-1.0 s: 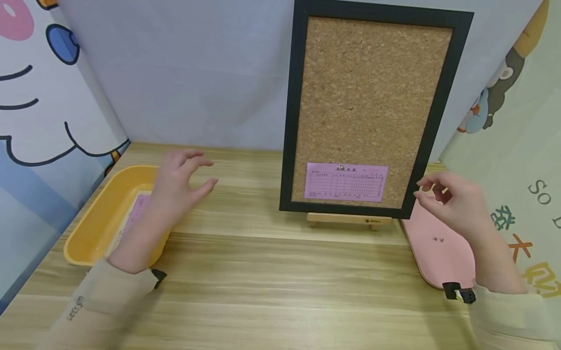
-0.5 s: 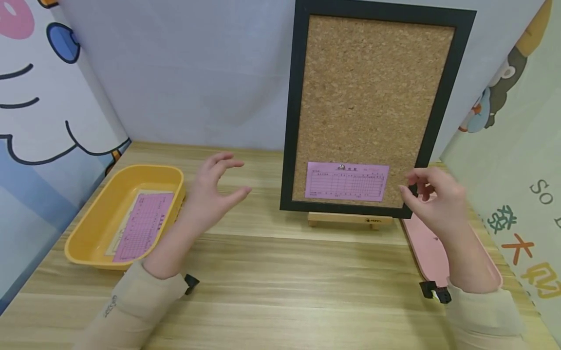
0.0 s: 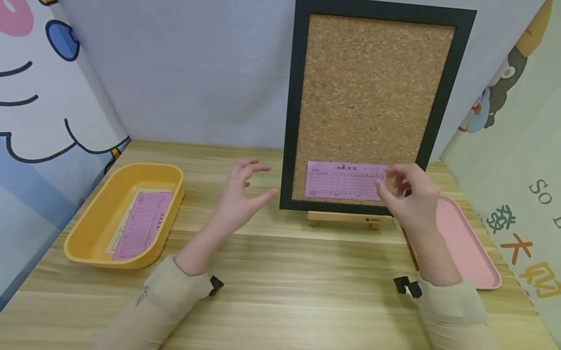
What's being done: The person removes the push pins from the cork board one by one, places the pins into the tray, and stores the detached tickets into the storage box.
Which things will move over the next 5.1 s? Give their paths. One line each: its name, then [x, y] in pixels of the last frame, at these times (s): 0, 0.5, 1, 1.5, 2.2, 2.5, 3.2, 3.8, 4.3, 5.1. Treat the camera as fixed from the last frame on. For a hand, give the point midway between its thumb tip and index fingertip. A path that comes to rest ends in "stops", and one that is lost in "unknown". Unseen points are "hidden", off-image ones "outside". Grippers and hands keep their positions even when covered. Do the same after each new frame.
left hand: [271, 179] [284, 181] [295, 180] [302, 178] stops
right hand: [374, 178] [352, 174] [338, 171] stops

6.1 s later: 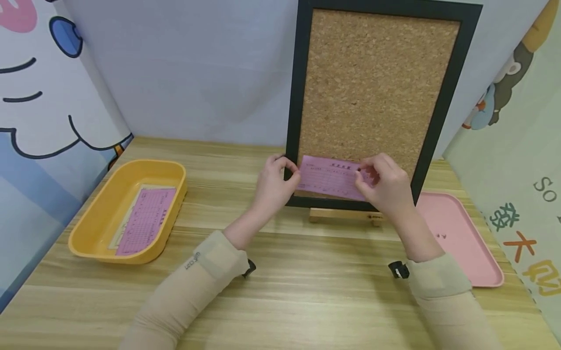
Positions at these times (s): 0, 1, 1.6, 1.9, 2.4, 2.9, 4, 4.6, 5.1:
pink paper ticket: [337, 178] [312, 172] [290, 170] [275, 170] [257, 175] [230, 179] [174, 173] [148, 188] [138, 199]
small metal push pin: [359, 170] [382, 168] [399, 174] [409, 177] [426, 182] [441, 189] [455, 209] [455, 224] [451, 231]
left hand: [292, 175] [272, 162] [256, 154] [245, 152] [229, 148] [209, 143] [160, 140] [145, 149] [148, 162]
right hand: [353, 170] [376, 172] [392, 177] [401, 180] [420, 184] [432, 190] [443, 207] [442, 221] [439, 228]

